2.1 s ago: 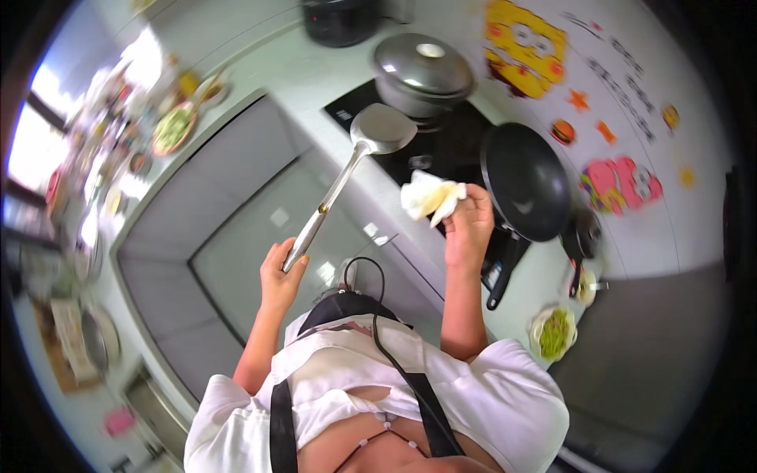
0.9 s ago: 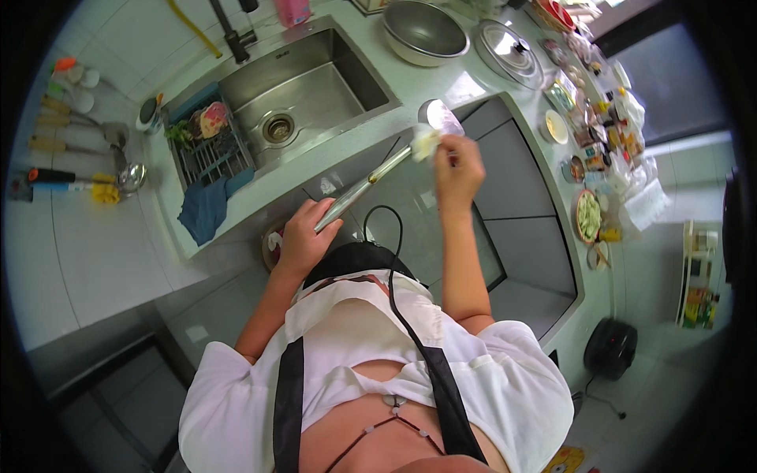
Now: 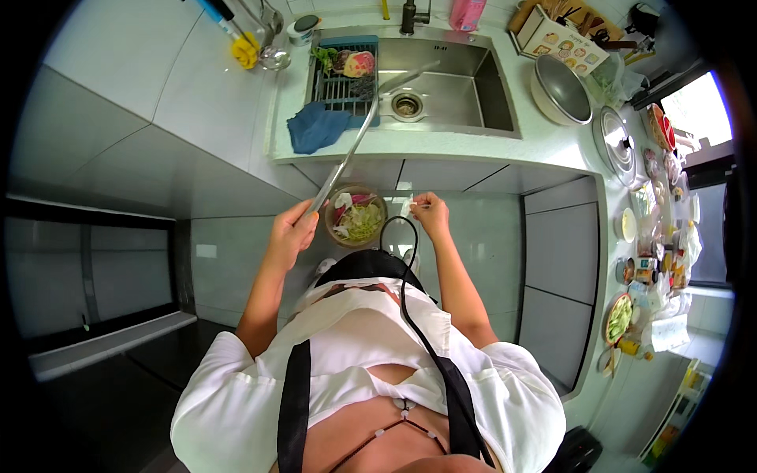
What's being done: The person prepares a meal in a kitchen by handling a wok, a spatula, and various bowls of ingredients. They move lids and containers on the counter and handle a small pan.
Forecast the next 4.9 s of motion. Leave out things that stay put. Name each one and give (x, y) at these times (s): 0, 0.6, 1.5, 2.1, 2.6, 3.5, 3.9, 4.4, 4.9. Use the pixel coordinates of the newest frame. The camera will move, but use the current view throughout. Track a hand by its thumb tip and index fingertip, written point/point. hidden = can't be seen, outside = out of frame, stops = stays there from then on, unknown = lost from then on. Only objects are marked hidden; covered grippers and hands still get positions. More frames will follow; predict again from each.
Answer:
metal spatula: (367, 128) (288, 166) (514, 443) (500, 460) (491, 467) outside outside outside outside
crumpled paper towel: (406, 208) (278, 221) hidden hidden hidden hidden hidden hidden hidden
left hand: (314, 214)/(324, 203) (234, 230)/(254, 242) (480, 401)/(449, 404) (492, 408)/(464, 406) (489, 419)/(461, 416) outside/(417, 469) outside outside outside
right hand: (412, 206)/(417, 203) (365, 228)/(371, 220) (451, 436)/(454, 428) outside outside outside/(350, 469) (314, 449)/(320, 446) (282, 435)/(287, 434) (241, 450)/(245, 448)

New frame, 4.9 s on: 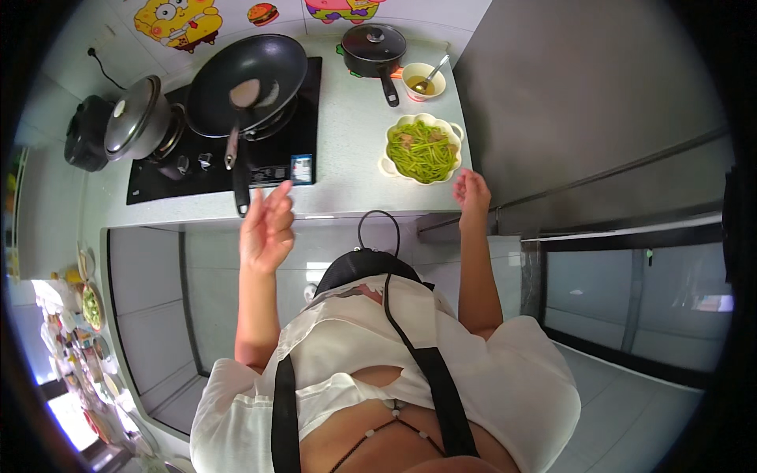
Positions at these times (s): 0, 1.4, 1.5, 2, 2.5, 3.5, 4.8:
scalloped bowl of green beans: (421, 150) (316, 234) (290, 255) (191, 350) (156, 367) (170, 428) (175, 453)
steel mixing bowl: outside outside outside outside outside outside (153, 471)
left hand: (259, 188)/(292, 182) (276, 272)/(283, 275) (257, 296)/(265, 299) (192, 393)/(196, 392) (172, 404)/(173, 401) (190, 455)/(189, 449) (169, 472)/(169, 470)
right hand: (469, 174)/(462, 172) (343, 173)/(345, 186) (310, 194)/(311, 206) (171, 302)/(180, 308) (125, 331)/(131, 334) (143, 410)/(146, 408) (133, 426)/(139, 425)

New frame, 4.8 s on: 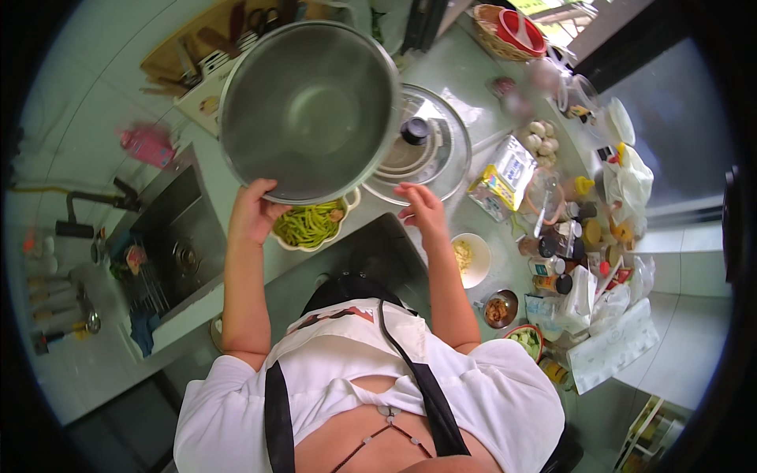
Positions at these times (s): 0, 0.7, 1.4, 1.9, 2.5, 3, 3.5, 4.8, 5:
steel mixing bowl: (310, 112) (496, 94) (476, 80) (482, 74) stops
glass lid with black knob: (414, 142) (414, 142) (404, 145) (404, 144) (408, 146) (480, 185) (527, 203) (523, 117) (506, 83)
stack of colanders with peeler: (406, 144) (406, 144) (395, 140) (393, 137) (388, 138) (399, 138) (433, 89) (480, 66) (480, 66)
left hand: (272, 180)/(280, 175) (426, 110)/(421, 109) (353, 143)/(341, 134) (351, 132)/(330, 127) (326, 137)/(319, 133) (363, 151)/(358, 153) (377, 122)/(378, 121) (430, 74)/(432, 83) (408, 93)/(413, 97)
right hand: (413, 187)/(402, 185) (515, 142)/(509, 142) (494, 107)/(489, 112) (433, 156)/(450, 135) (422, 136)/(435, 121) (508, 187)/(523, 172) (546, 213)/(565, 200) (539, 102)/(548, 90) (518, 71)/(525, 63)

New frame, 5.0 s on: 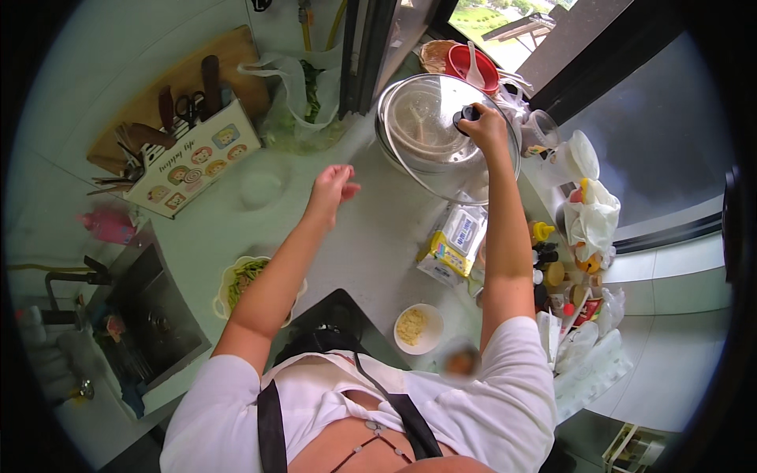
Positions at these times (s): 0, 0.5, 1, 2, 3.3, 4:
glass lid with black knob: (450, 138) (440, 118) (439, 121) (444, 136) (476, 170) (481, 242)
left hand: (345, 169)/(350, 171) (322, 233)/(328, 233) (312, 256)/(319, 255) (311, 266)/(317, 266) (318, 268)/(326, 268) (331, 277)/(337, 278)
right hand: (462, 123)/(470, 111) (445, 102)/(457, 89) (445, 107)/(464, 88) (454, 117)/(462, 109) (500, 154)/(513, 139) (491, 233)/(497, 211)

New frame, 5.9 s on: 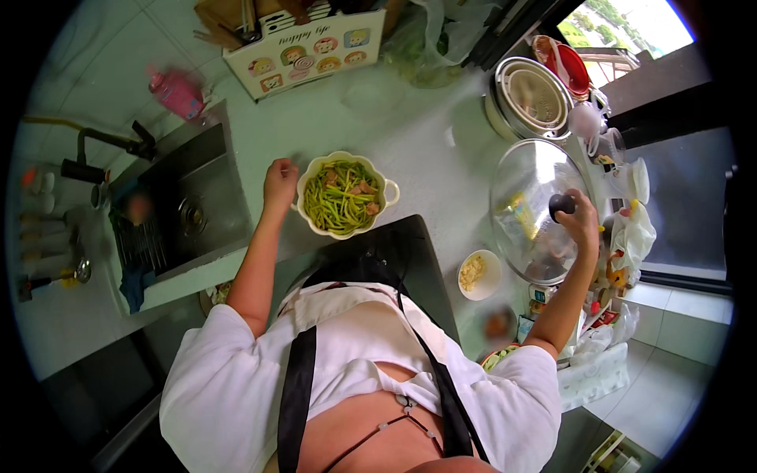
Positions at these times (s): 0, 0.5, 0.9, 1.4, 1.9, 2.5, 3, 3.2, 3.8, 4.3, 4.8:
steel mixing bowl: (505, 115) (505, 115) (505, 115) (515, 125) (516, 130) (510, 134) (508, 132) stops
glass lid with black knob: (544, 213) (519, 200) (527, 196) (550, 220) (551, 226) (553, 214) (545, 138) (533, 123) (533, 119) (540, 114) (537, 113)
stack of colanders with peeler: (532, 98) (532, 98) (532, 98) (527, 99) (525, 107) (524, 108) stops
left hand: (293, 168)/(290, 162) (338, 127)/(331, 118) (393, 127)/(390, 122) (486, 117)/(487, 120) (492, 138)/(493, 137) (502, 106)/(494, 111) (484, 109)/(487, 114) (476, 105)/(481, 111) (474, 110)/(474, 117) (463, 107)/(468, 112) (320, 132)/(330, 130)
right hand: (561, 213)/(568, 193) (545, 208)/(551, 186) (553, 205)/(559, 182) (572, 234)/(583, 213) (575, 239)/(586, 219) (579, 226)/(587, 206) (569, 135)/(572, 120) (556, 120)/(560, 108) (551, 115)/(558, 104) (565, 112)/(568, 113) (434, 185)/(433, 182)

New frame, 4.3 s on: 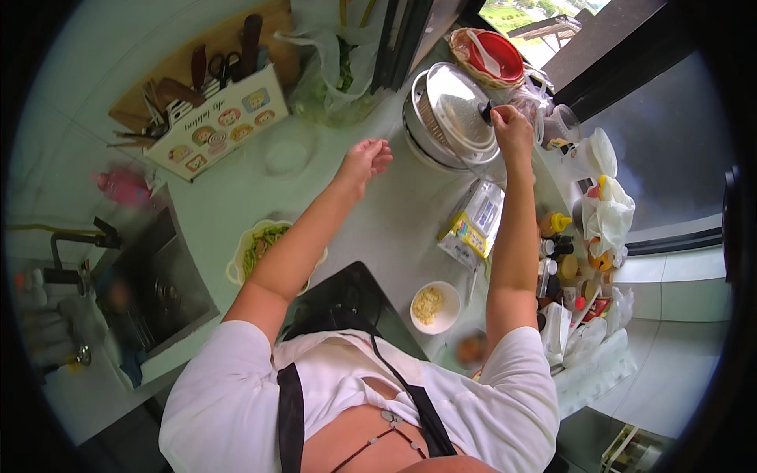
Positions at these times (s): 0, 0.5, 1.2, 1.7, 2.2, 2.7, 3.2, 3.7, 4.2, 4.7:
scalloped bowl of green beans: (270, 254) (270, 254) (290, 252) (370, 239) (383, 212) (404, 253) stops
left hand: (376, 141)/(384, 144) (241, 206)/(250, 202) (252, 246)/(260, 247) (333, 209)/(337, 210) (357, 179)/(359, 180) (394, 317)/(399, 319) (407, 442)/(409, 444) outside outside outside
right hand: (493, 110)/(497, 109) (364, 229)/(365, 225) (349, 230)/(340, 238) (413, 253)/(411, 259) (423, 250)/(419, 247) (424, 421)/(420, 412) outside outside outside outside

